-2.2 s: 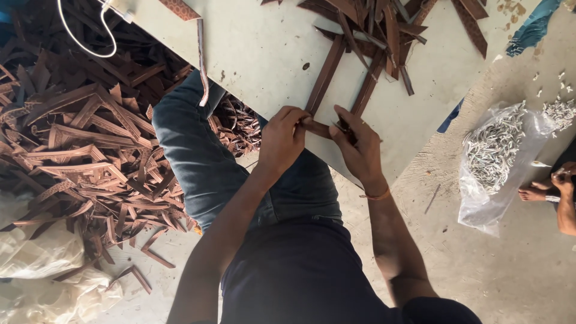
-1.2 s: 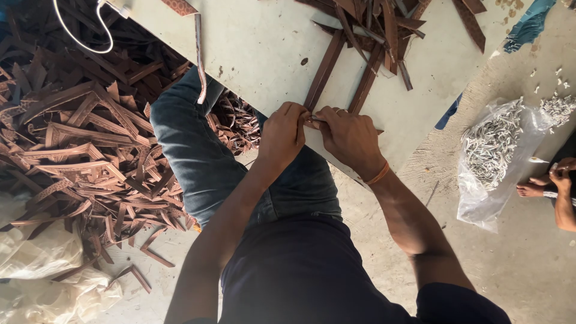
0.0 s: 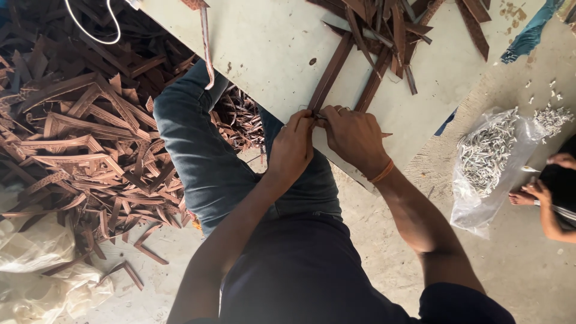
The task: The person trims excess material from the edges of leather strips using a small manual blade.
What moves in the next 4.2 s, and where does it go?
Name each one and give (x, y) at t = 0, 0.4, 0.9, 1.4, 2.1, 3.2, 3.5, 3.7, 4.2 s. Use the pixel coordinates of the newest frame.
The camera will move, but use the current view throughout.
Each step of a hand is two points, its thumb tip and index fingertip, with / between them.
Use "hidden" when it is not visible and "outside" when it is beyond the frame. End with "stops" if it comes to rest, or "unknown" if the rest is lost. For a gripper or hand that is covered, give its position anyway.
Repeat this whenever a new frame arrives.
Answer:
brown V-shaped leather strap: (319, 97) (319, 99) (320, 97) (319, 97) (317, 101) (318, 101) (317, 103) (317, 103) (242, 94)
left hand: (309, 129)/(312, 120) (305, 121)/(305, 115) (305, 119)/(306, 114) (303, 119)/(304, 113) (299, 122)/(299, 118) (290, 118)/(293, 115) (292, 119)/(294, 115) (293, 119)/(296, 116) (202, 127)/(213, 119)
right hand: (324, 119)/(330, 117) (323, 121)/(332, 118) (323, 120)/(330, 119) (318, 120)/(331, 116) (316, 125)/(328, 117) (313, 125)/(325, 118) (311, 127)/(321, 119) (311, 126)/(320, 120) (318, 122)/(326, 117)

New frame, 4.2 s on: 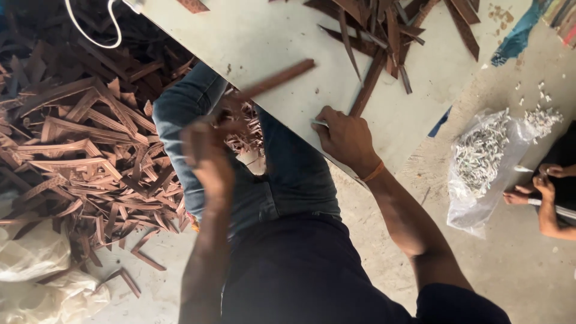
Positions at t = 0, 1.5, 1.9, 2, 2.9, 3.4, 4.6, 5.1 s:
small metal trimming blade: (320, 123) (330, 139) (338, 141) (341, 142) (362, 146) (360, 129) (338, 137) (330, 129)
brown V-shaped leather strap: (241, 97) (182, 158) (74, 123) stops
brown V-shaped leather strap: hidden hidden hidden (363, 20) (330, 109) (323, 109) (326, 108) (329, 108)
left hand: (202, 129)/(212, 122) (138, 160)/(162, 154) (193, 154)/(203, 146) (231, 153)/(240, 148) (327, 113)/(326, 106) (319, 130)/(318, 118) (313, 127)/(317, 116) (317, 131)/(316, 118)
right hand: (316, 125)/(324, 120) (317, 138)/(318, 128) (368, 39)/(374, 30) (364, 39)/(366, 14) (347, 135)/(352, 130) (349, 122)/(350, 112) (326, 134)/(335, 122) (326, 128)/(332, 126)

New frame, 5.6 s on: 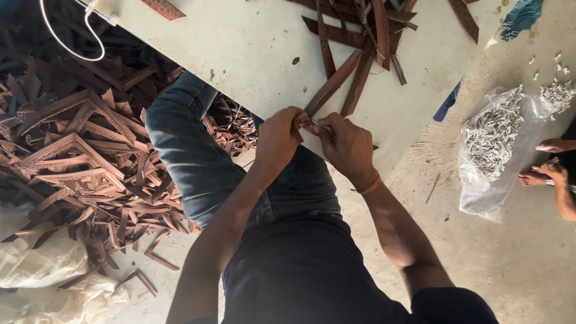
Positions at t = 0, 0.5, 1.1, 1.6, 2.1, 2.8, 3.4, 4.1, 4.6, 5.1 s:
small metal trimming blade: (322, 129) (320, 125) (322, 128) (315, 123) (318, 124) (313, 123) (312, 123) (307, 121) (305, 123) (303, 124)
brown V-shaped leather strap: (316, 104) (314, 106) (313, 108) (313, 107) (313, 109) (312, 106) (312, 105) (307, 107) (307, 107) (299, 106)
left hand: (301, 127)/(303, 114) (302, 129)/(305, 121) (295, 126)/(298, 117) (295, 124)/(300, 118) (299, 128)/(296, 120) (294, 118)/(291, 120) (298, 131)/(296, 121) (288, 130)/(291, 119) (278, 111)/(285, 118) (269, 118)/(278, 119)
right hand: (316, 125)/(325, 125) (314, 125)/(322, 122) (314, 128)/(323, 125) (314, 126)/(321, 125) (311, 125)/(319, 121) (308, 126)/(319, 120) (311, 124)/(319, 119) (302, 124)/(314, 121) (300, 126)/(311, 123) (298, 128)/(308, 119)

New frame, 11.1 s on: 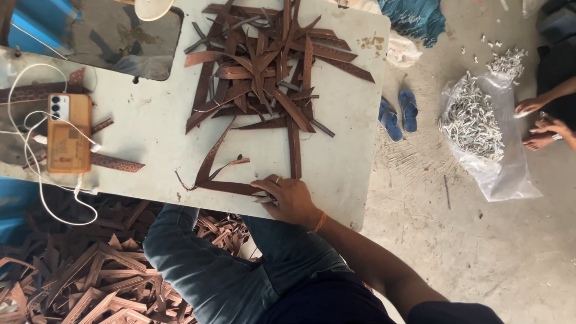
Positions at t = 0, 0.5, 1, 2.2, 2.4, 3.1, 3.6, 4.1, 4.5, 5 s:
small metal trimming blade: (263, 198) (263, 198) (275, 191) (294, 206) (291, 213) (297, 197) (288, 187) (290, 183) (276, 186) (276, 183)
brown V-shaped leather strap: (207, 180) (206, 180) (216, 173) (261, 208) (252, 198) (268, 169) (267, 169) (264, 170) stops
right hand: (259, 202)/(253, 184) (258, 200)/(253, 183) (267, 199)/(260, 182) (280, 213)/(276, 199) (280, 223)/(278, 206) (286, 197)/(282, 185) (285, 184)/(282, 182) (283, 182)/(286, 177) (273, 190)/(274, 174) (273, 186)/(273, 174)

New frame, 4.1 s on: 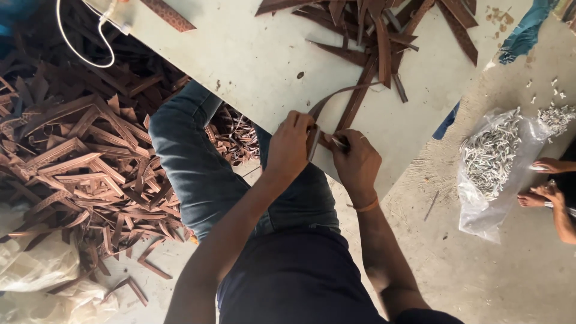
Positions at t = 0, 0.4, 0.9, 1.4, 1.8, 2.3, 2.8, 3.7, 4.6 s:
small metal trimming blade: (338, 142) (326, 139) (327, 136) (319, 133) (317, 131) (322, 132) (318, 132) (317, 134) (317, 128)
left hand: (313, 133)/(310, 123) (311, 128)/(310, 125) (308, 125)/(308, 124) (310, 124)/(308, 124) (308, 125)/(304, 128) (309, 128)/(308, 127) (304, 126)/(304, 124) (301, 126)/(303, 125) (299, 128)/(301, 125)
right hand: (331, 138)/(339, 134) (321, 141)/(331, 125) (323, 138)/(330, 125) (321, 139)/(324, 130) (318, 134)/(321, 129) (320, 134)/(323, 126) (321, 133)/(323, 128) (317, 136)/(320, 128) (314, 131)/(325, 129)

